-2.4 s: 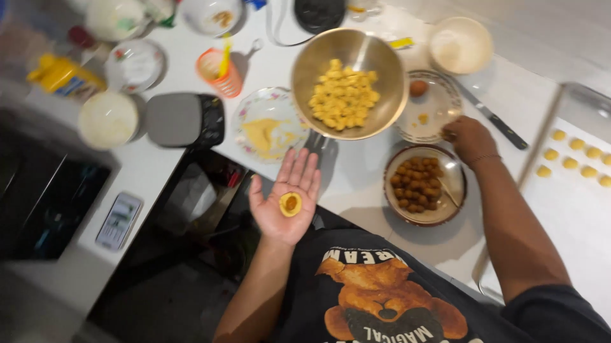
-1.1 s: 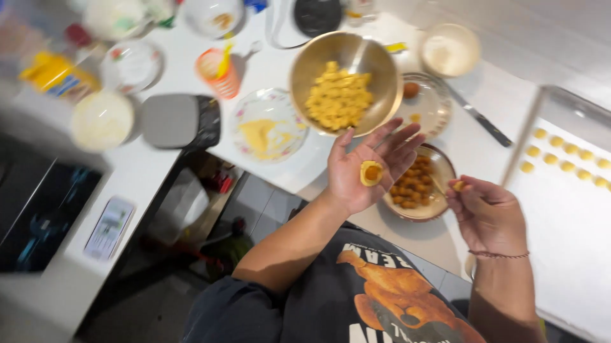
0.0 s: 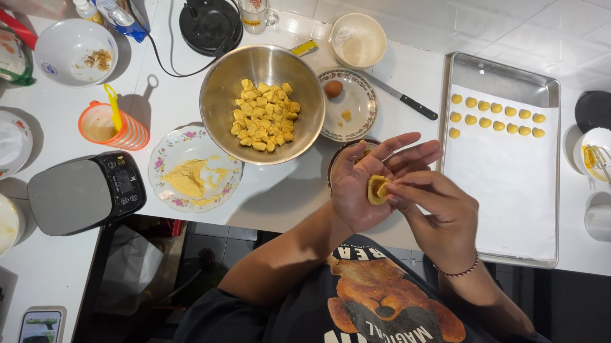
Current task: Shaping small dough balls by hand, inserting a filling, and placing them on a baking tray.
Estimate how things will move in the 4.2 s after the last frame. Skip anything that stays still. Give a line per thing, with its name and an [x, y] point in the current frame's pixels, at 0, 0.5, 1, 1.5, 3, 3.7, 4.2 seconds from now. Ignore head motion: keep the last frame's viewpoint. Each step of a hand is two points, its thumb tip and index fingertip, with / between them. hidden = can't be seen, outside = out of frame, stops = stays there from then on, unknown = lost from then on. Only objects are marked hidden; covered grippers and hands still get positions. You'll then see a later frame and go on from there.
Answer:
yellow dough ball with filling: [376, 190] [383, 189] [387, 186] [392, 178] [380, 169] [386, 180] [388, 178]
left hand: [362, 142]/[417, 132] [357, 147]/[388, 119] [339, 147]/[364, 140] [393, 183]/[387, 166] [384, 172]/[377, 158] [381, 170]/[375, 169] [384, 177]/[381, 166]
right hand: [386, 193]/[386, 186] [390, 193]/[389, 171] [386, 190]/[384, 174] [385, 182]/[386, 168] [384, 178]/[387, 167] [384, 187]/[392, 172] [396, 184]/[398, 175]

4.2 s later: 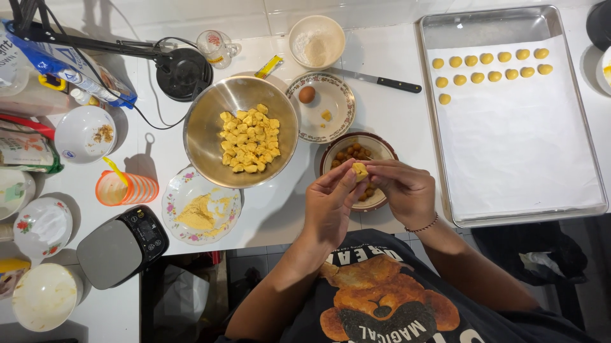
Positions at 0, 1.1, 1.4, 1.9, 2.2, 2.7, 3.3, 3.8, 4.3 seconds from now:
yellow dough ball with filling: [359, 171] [378, 183] [367, 187] hidden hidden hidden hidden [445, 244] hidden
left hand: [354, 172]/[354, 160] [380, 185]/[373, 168] [345, 149]/[387, 138] [405, 170]/[450, 165] [425, 163]/[479, 164] [429, 137]/[489, 136] [484, 189]/[501, 136] [410, 209]/[454, 181] [433, 313]/[481, 275]
right hand: [368, 176]/[366, 166] [375, 191]/[375, 176] [368, 198]/[364, 173] [409, 229]/[390, 158] [414, 229]/[397, 164] [471, 196]/[452, 128] [479, 211]/[449, 159] [581, 298]/[456, 205] outside

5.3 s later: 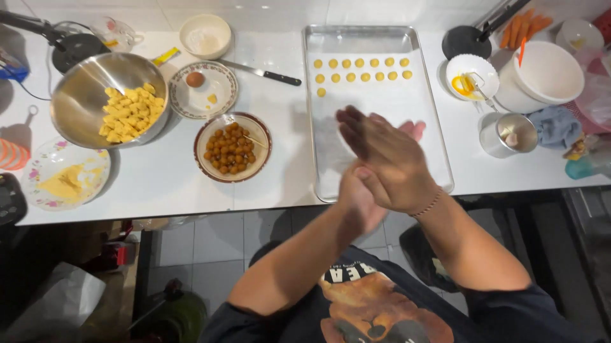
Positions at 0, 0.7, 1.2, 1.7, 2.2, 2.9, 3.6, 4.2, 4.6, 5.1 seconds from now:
yellow dough ball with filling: hidden hidden hidden hidden hidden hidden [220, 112] [211, 113] [185, 104] [183, 111]
left hand: [339, 125]/[386, 108] [370, 96]/[408, 82] [351, 96]/[391, 81] [295, 103]/[344, 87] [224, 57]/[275, 51] [189, 62]/[239, 55] [215, 69]/[245, 55] [202, 69]/[244, 52] [191, 79]/[216, 44] [190, 81]/[222, 50]
right hand: [356, 172]/[338, 128] [396, 160]/[341, 105] [363, 149]/[329, 85] [280, 133]/[275, 59] [198, 107]/[200, 54] [154, 119]/[164, 68] [243, 68]/[235, 19] [188, 134]/[224, 68] [165, 168]/[202, 117] [152, 155]/[195, 109]

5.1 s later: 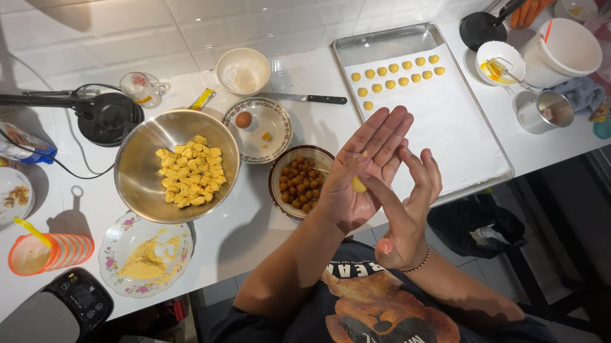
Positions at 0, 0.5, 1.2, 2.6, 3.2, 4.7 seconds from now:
yellow dough ball with filling: [359, 183] [370, 181] hidden [378, 178] [385, 179] [427, 141]
left hand: [371, 154]/[386, 113] [327, 136]/[373, 107] [347, 204]/[363, 127] [359, 150]/[390, 129] [362, 152]/[393, 129] [374, 123]/[419, 99]
right hand: [389, 246]/[364, 177] [361, 187]/[366, 166] [371, 196]/[365, 125] [378, 203]/[381, 170] [391, 211]/[399, 154] [435, 150]/[455, 113]

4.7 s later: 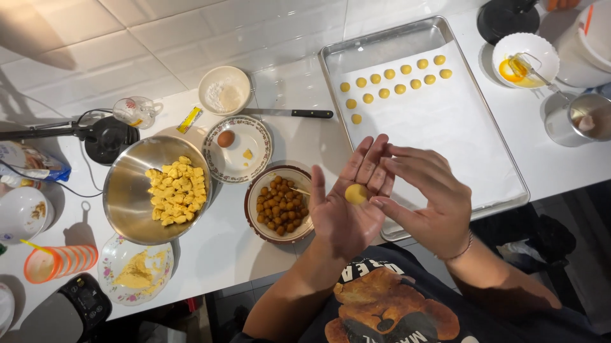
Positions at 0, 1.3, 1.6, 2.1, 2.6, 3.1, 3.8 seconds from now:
yellow dough ball with filling: [356, 194] [390, 108] [376, 107] stops
left hand: [314, 165]/[367, 138] [261, 216]/[282, 196] [243, 243]/[259, 226] [237, 248]/[253, 232] [236, 252]/[251, 236] [234, 255]/[249, 240] [217, 268]/[229, 253]
right hand: [370, 202]/[388, 164] [384, 119]/[384, 107] [369, 119]/[374, 108] [369, 120]/[372, 107] [370, 119]/[372, 103] [374, 121]/[369, 114] [425, 100]/[430, 89]

